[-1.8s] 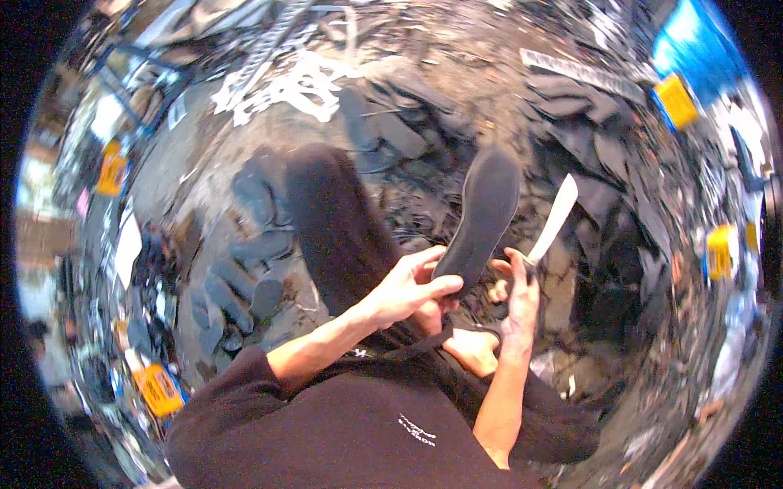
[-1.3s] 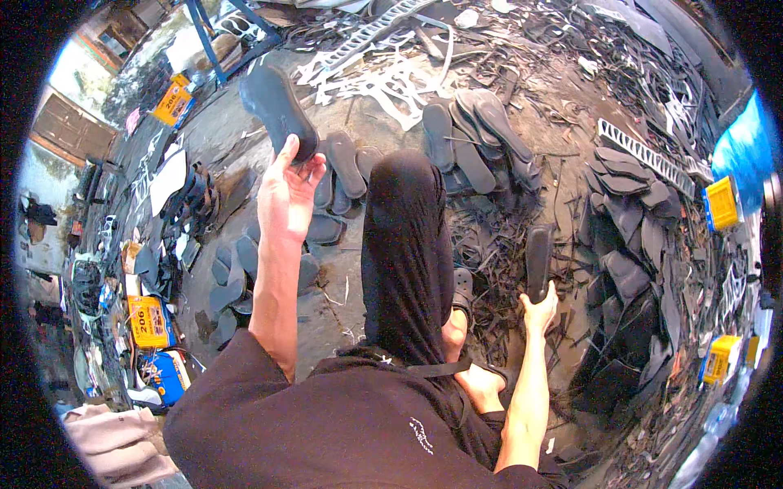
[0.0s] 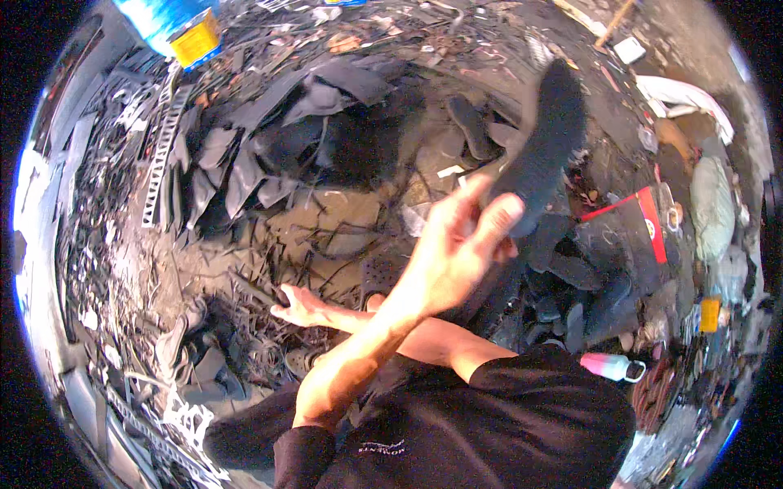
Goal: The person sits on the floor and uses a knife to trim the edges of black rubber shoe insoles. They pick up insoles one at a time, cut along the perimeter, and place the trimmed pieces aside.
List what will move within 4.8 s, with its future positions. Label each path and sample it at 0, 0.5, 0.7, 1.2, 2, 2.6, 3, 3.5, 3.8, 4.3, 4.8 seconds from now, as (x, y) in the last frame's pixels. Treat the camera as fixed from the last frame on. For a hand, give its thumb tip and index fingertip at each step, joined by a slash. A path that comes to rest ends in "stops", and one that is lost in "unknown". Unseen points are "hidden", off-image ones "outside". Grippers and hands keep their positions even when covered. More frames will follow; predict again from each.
long knife with black handle: hidden (269, 271) (261, 270) (191, 324) (194, 259) (262, 342) (251, 352) (244, 307) (245, 327) (236, 349) (274, 380)
black rubber insole: (542, 147) (154, 472) outside hidden hidden hidden hidden hidden hidden hidden hidden
black rubber insole: (253, 290) (264, 289) (255, 295) (188, 363) (239, 353) (277, 385) (254, 401) (248, 409) (195, 368) (213, 395) (224, 412)
left hand: (512, 202)/(507, 184) (196, 486)/(189, 475) outside (190, 369)/(187, 361) (245, 360)/(244, 345) (220, 354)/(243, 348) (238, 374)/(242, 368) (224, 389)/(226, 379) (214, 394)/(212, 384) (221, 389)/(221, 383) (233, 408)/(237, 401)
right hand: (273, 308)/(285, 293) (275, 293)/(282, 294) (274, 301)/(281, 300) (238, 362)/(232, 346) (235, 306)/(242, 298) (296, 353)/(306, 342) (281, 355)/(308, 352) (277, 317)/(302, 342) (277, 333)/(301, 353) (274, 358)/(292, 358) (308, 381)/(326, 371)

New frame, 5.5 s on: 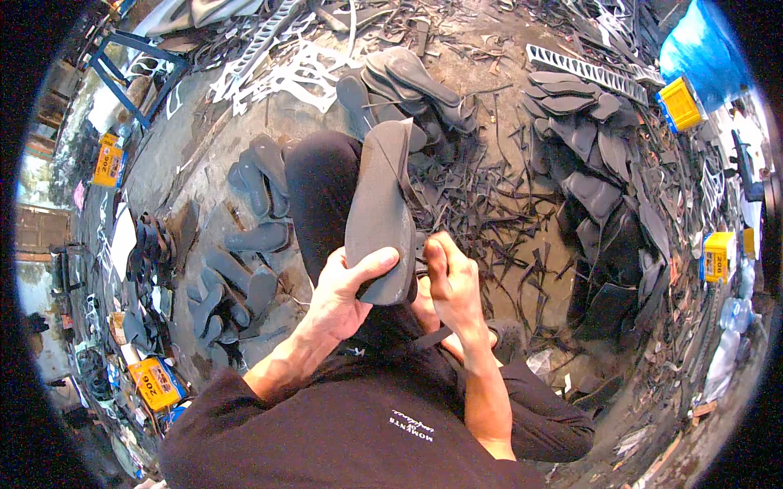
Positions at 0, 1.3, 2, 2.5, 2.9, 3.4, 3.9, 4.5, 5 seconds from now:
long knife with black handle: (406, 196) (478, 259) (544, 223) (454, 245) (446, 240) (422, 218) (488, 223) (605, 263) (573, 267)
black rubber insole: (382, 214) (440, 322) (469, 203) (402, 177) (400, 186) (392, 208) (400, 189) (510, 263) (335, 89)
left hand: (387, 250)/(392, 240) (491, 299)/(491, 293) (417, 189)/(412, 181) (425, 179)/(431, 184) (414, 208)/(431, 207) (408, 239)/(418, 237) (431, 241)/(426, 226) (470, 304)/(465, 262) (313, 161)/(320, 171)
right hand: (430, 241)/(429, 253) (523, 336)/(515, 332) (538, 282)/(504, 283) (457, 308)/(466, 298) (456, 301)/(468, 294) (440, 255)/(434, 266) (490, 279)/(460, 282) (556, 274)/(556, 271) (546, 275)/(537, 268)

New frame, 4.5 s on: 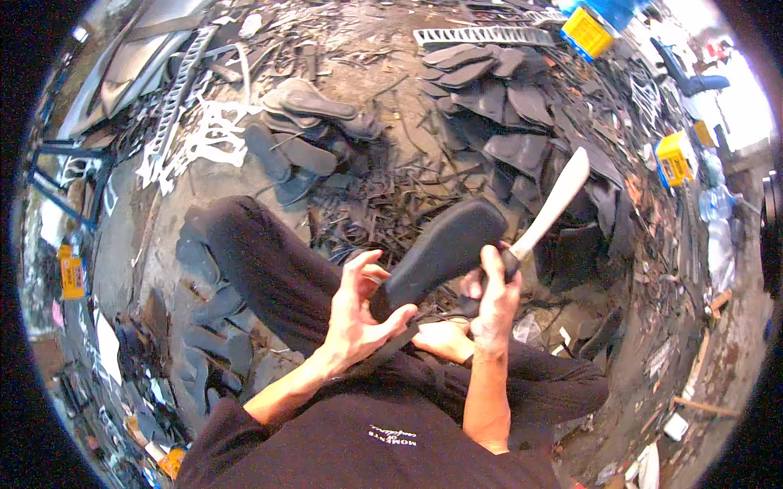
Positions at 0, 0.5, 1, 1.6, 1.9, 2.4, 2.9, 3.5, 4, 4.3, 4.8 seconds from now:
long knife with black handle: (542, 218) (514, 232) (547, 184) (557, 147) (606, 116) (574, 110) (384, 271) (374, 263) (345, 227) (371, 261) (340, 234)
black rubber insole: (440, 253) (223, 153) hidden hidden hidden hidden hidden hidden hidden hidden hidden
black rubber insole: hidden hidden hidden hidden (502, 183) (439, 214) (290, 212) (280, 213) (291, 216) (298, 220) (292, 232)
wide dark rubber backing strip: hidden hidden hidden hidden (518, 221) (488, 229) (345, 169) (342, 157) (355, 170) (363, 174) (354, 190)
left hand: (413, 306)/(393, 268) (226, 225)/(237, 231) (190, 334)/(197, 330) (364, 214)/(367, 204) (454, 249)/(437, 184) (419, 281)/(422, 252) (314, 224)/(321, 231) (303, 229)/(312, 233) (323, 241)/(329, 247) (322, 247)/(332, 246) (315, 267)/(326, 264)
right hand: (493, 248)/(495, 243) (489, 249)/(480, 245) (507, 216)/(509, 216) (561, 186)/(573, 182) (597, 205)/(598, 185) (547, 161)/(555, 161) (399, 320)/(409, 304) (395, 315)/(408, 307) (370, 296)/(387, 278) (388, 309)/(399, 302) (351, 272)/(357, 250)

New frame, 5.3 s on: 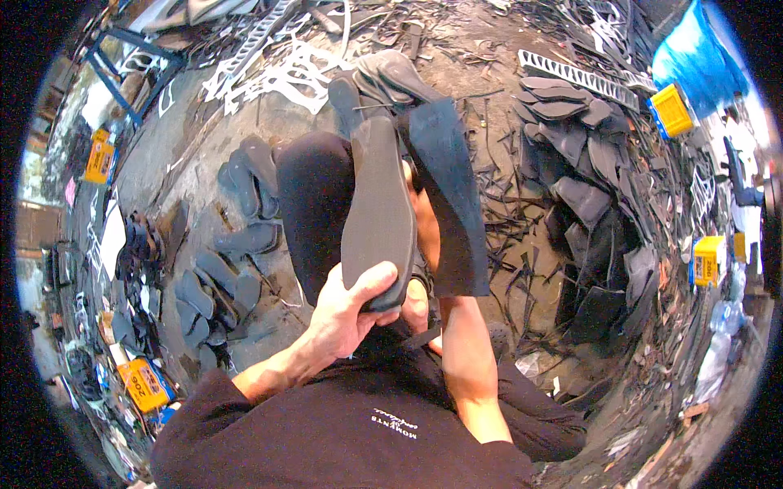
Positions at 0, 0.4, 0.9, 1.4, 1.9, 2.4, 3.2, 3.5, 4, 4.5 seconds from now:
long knife with black handle: (398, 144) (464, 193) (447, 285) (450, 265) (454, 244) (416, 242) (490, 136) (462, 203) (499, 187) (423, 245)
black rubber insole: (378, 214) (399, 266) (401, 311) (437, 306) (393, 178) (382, 207) (407, 230) (402, 266) (393, 297) (383, 321)
wide dark rubber backing strip: (453, 196) (506, 182) stops
left hand: (393, 270)/(398, 274) (390, 255)/(402, 259) (427, 241)/(437, 258) (437, 249)/(441, 242) (433, 200)/(435, 206) (407, 248)/(411, 249) (430, 299)/(430, 289) (399, 188)/(410, 201) (448, 284)/(445, 271) (435, 343)/(438, 317)
right hand: (411, 178)/(411, 170) (416, 288)/(424, 260) (457, 334)/(468, 321) (523, 264)/(506, 280) (454, 308)/(462, 299) (442, 309)/(445, 312) (446, 208)/(435, 207) (435, 279)/(434, 276) (500, 254)/(479, 275) (468, 293)/(459, 310)

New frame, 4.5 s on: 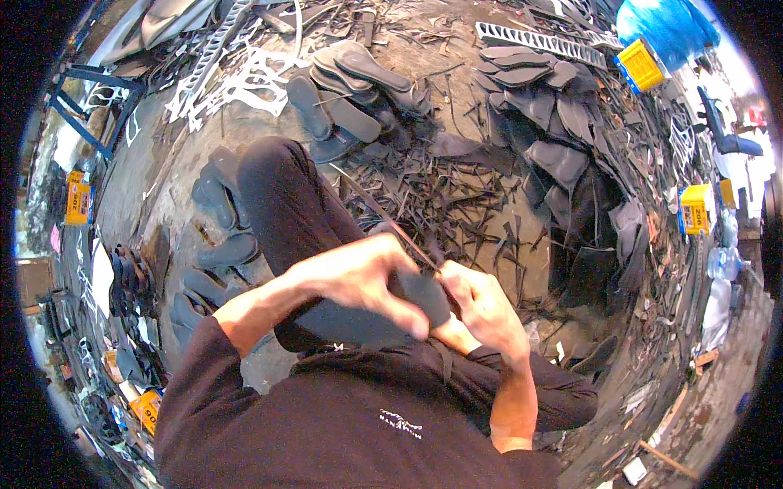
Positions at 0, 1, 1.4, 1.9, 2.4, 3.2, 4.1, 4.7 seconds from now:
long knife with black handle: (398, 229) (445, 186) (515, 182) (555, 183) (600, 187) (446, 234) (409, 239) (379, 143)
black rubber insole: (367, 312) (361, 171) (435, 257) (157, 166) hidden hidden hidden hidden
black rubber insole: hidden hidden hidden hidden hidden (364, 158) (353, 184) (357, 183)
black rubber insole with white mark: hidden hidden hidden hidden hidden (430, 144) (407, 154) (413, 154)
left hand: (422, 326)/(423, 300) (393, 209)/(394, 203) (399, 214)/(400, 176) (173, 201)/(181, 192) (220, 234)/(216, 226) (387, 168)/(375, 164) (370, 185)/(363, 183) (375, 188)/(368, 182)
right hand: (449, 272)/(444, 289) (450, 234)/(423, 249) (456, 242)/(458, 228) (513, 200)/(513, 204) (566, 174)/(563, 176) (441, 303)/(456, 285) (412, 279)/(429, 266) (383, 218)/(390, 193)

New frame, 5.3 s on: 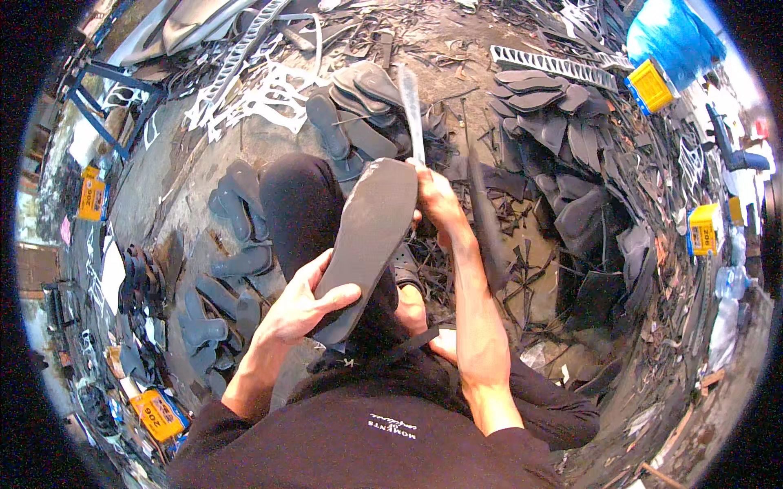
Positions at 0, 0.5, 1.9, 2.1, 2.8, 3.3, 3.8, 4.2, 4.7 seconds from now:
long knife with black handle: (414, 122) (448, 234) (431, 251) (433, 276) (390, 243) (423, 139) (448, 257) (446, 253) (440, 247)
black rubber insole: (367, 248) (379, 268) (365, 194) (363, 195) (346, 220) (390, 252) (391, 301) (401, 307) (429, 329)
left hand: (362, 291)/(363, 257) (401, 250)/(399, 243) (382, 209)/(382, 212) (383, 215)/(384, 213) (351, 259)/(361, 255) (402, 305)/(406, 290) (401, 220)/(414, 239) (428, 252)/(435, 261) (470, 304)/(469, 303)
right hand: (414, 163)/(399, 181) (459, 299)/(469, 295) (434, 314)/(446, 312) (442, 339)/(454, 335) (412, 292)/(420, 296) (420, 188)/(419, 194) (461, 301)/(456, 297) (485, 315)/(490, 306) (510, 278)/(506, 277)

